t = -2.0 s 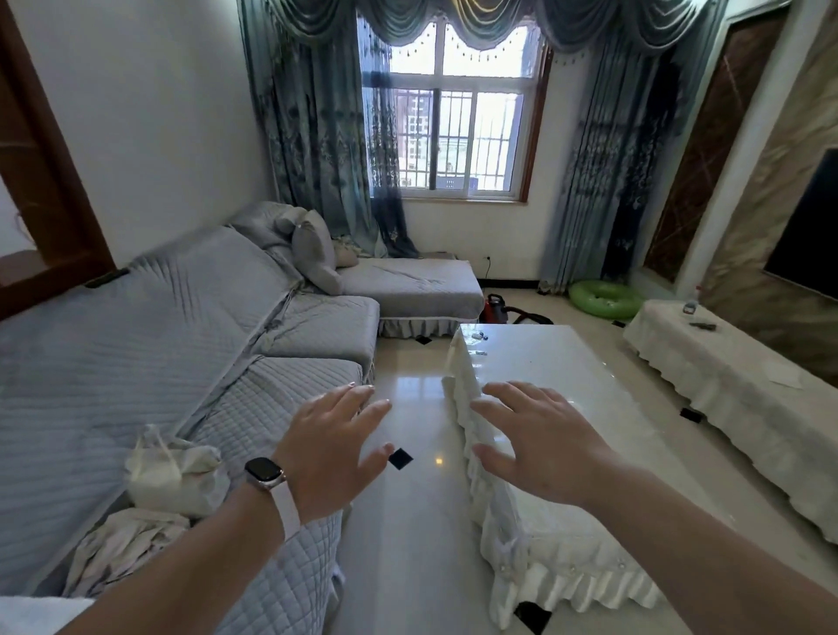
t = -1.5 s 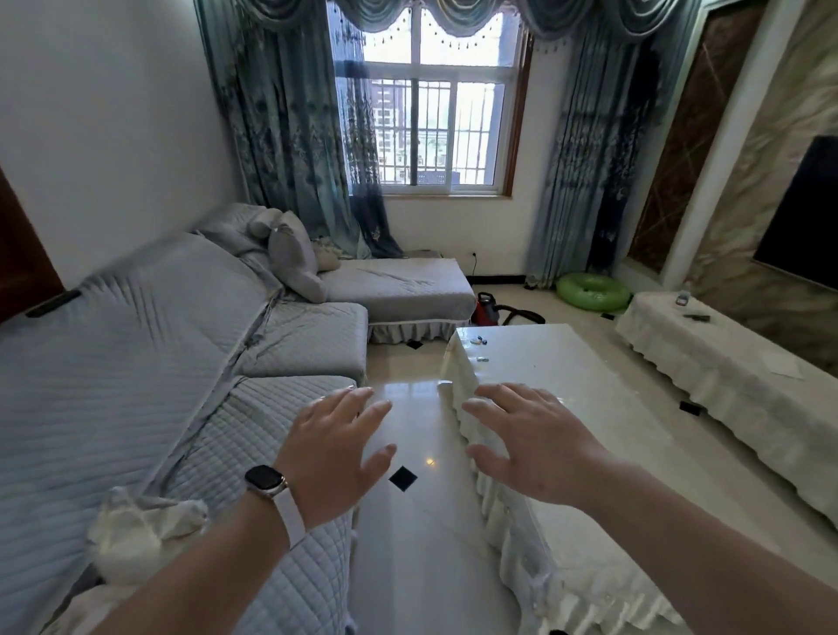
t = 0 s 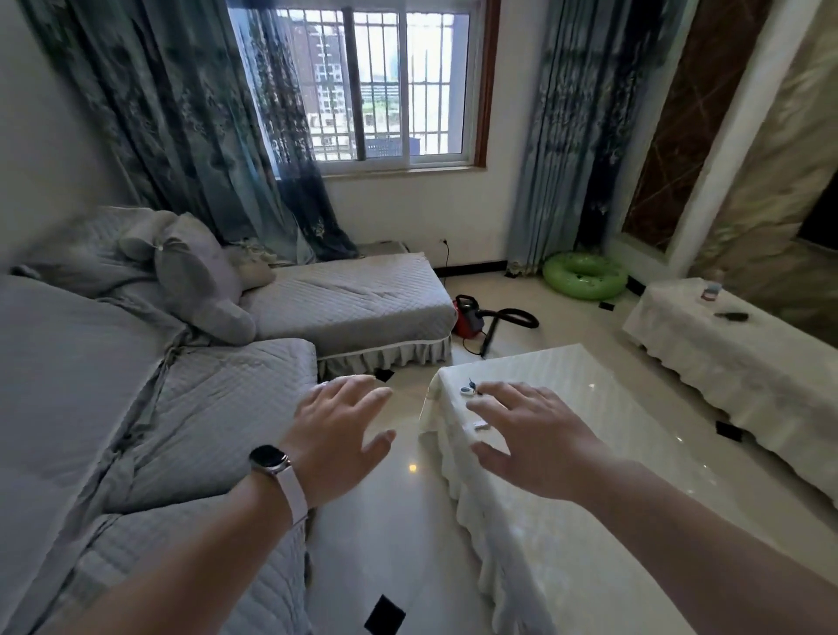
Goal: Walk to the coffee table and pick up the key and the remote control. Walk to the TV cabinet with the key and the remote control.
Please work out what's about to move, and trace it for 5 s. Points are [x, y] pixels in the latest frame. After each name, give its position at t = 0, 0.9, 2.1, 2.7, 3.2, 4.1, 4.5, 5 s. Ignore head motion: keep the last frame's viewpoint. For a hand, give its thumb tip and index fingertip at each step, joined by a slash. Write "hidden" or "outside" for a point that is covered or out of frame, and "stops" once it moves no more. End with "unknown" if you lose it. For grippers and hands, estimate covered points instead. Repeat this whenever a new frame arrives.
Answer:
black keys with black-and-white oval remote fob: [469, 389] [469, 389] [469, 389] [477, 391] [476, 394] [489, 340] [490, 305] [479, 285]
key with white plastic tag: [482, 427] [482, 427] [482, 427] [479, 426] [478, 427] [497, 357] [508, 314] [502, 294]
left hand: [391, 434]/[385, 395] [421, 301]/[425, 285] [470, 354]/[478, 350] [468, 393]/[476, 388] [470, 391]/[470, 391] [493, 327]/[488, 332] [495, 297]/[489, 295] [487, 275]/[484, 276]
right hand: [475, 449]/[474, 413] [464, 319]/[469, 314] [493, 360]/[497, 363] [480, 423]/[483, 418] [480, 430]/[483, 424] [497, 353]/[495, 354] [509, 309]/[505, 311] [504, 288]/[499, 290]

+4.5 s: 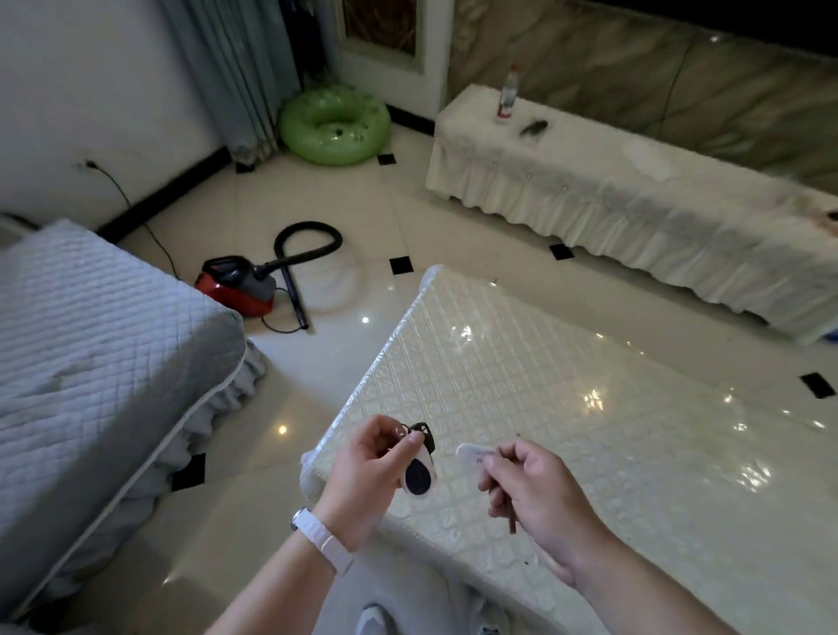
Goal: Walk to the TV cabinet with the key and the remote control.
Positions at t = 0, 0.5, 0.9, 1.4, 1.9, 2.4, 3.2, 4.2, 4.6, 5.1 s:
black keys with black-and-white oval remote fob: [419, 460] [399, 488] [476, 530] outside outside hidden outside outside outside outside
key with white plastic tag: [477, 456] [497, 496] [607, 568] outside hidden hidden hidden hidden outside outside
left hand: [420, 434]/[407, 445] [409, 458]/[398, 461] [490, 501]/[488, 510] outside unknown
right hand: [487, 461]/[482, 471] [513, 500]/[509, 521] [635, 590]/[625, 612] outside unknown

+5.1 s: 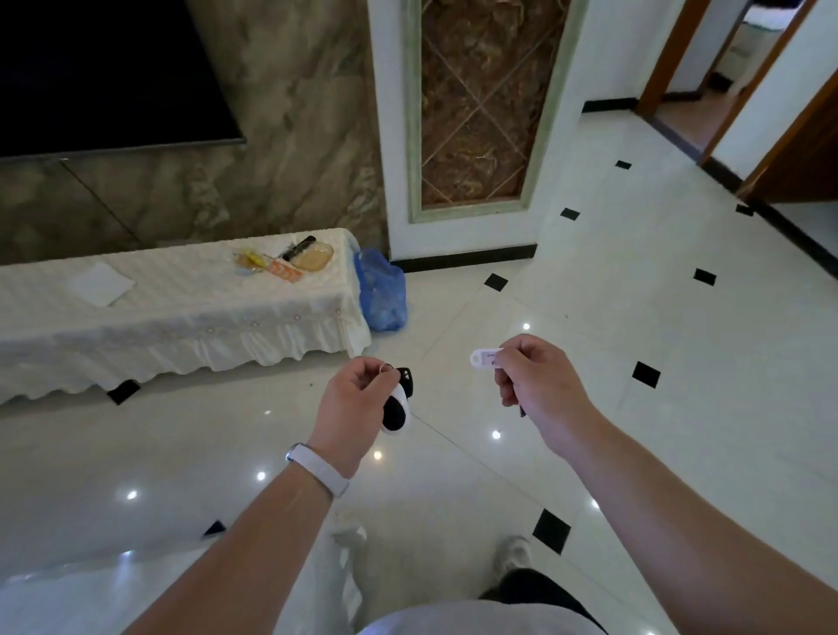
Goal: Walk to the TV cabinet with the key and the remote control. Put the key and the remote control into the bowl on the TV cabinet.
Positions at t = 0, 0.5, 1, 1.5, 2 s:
black keys with black-and-white oval remote fob: [397, 399] [415, 252] [389, 195] [307, 167] [275, 151]
key with white plastic tag: [487, 359] [486, 215] [441, 172] [356, 145] [316, 120]
left hand: [392, 372]/[393, 377] [409, 232]/[410, 235] [378, 179]/[380, 183] [298, 157]/[300, 158] [266, 142]/[269, 145]
right hand: [502, 360]/[498, 368] [497, 215]/[495, 219] [449, 168]/[447, 176] [362, 142]/[362, 146] [322, 118]/[321, 121]

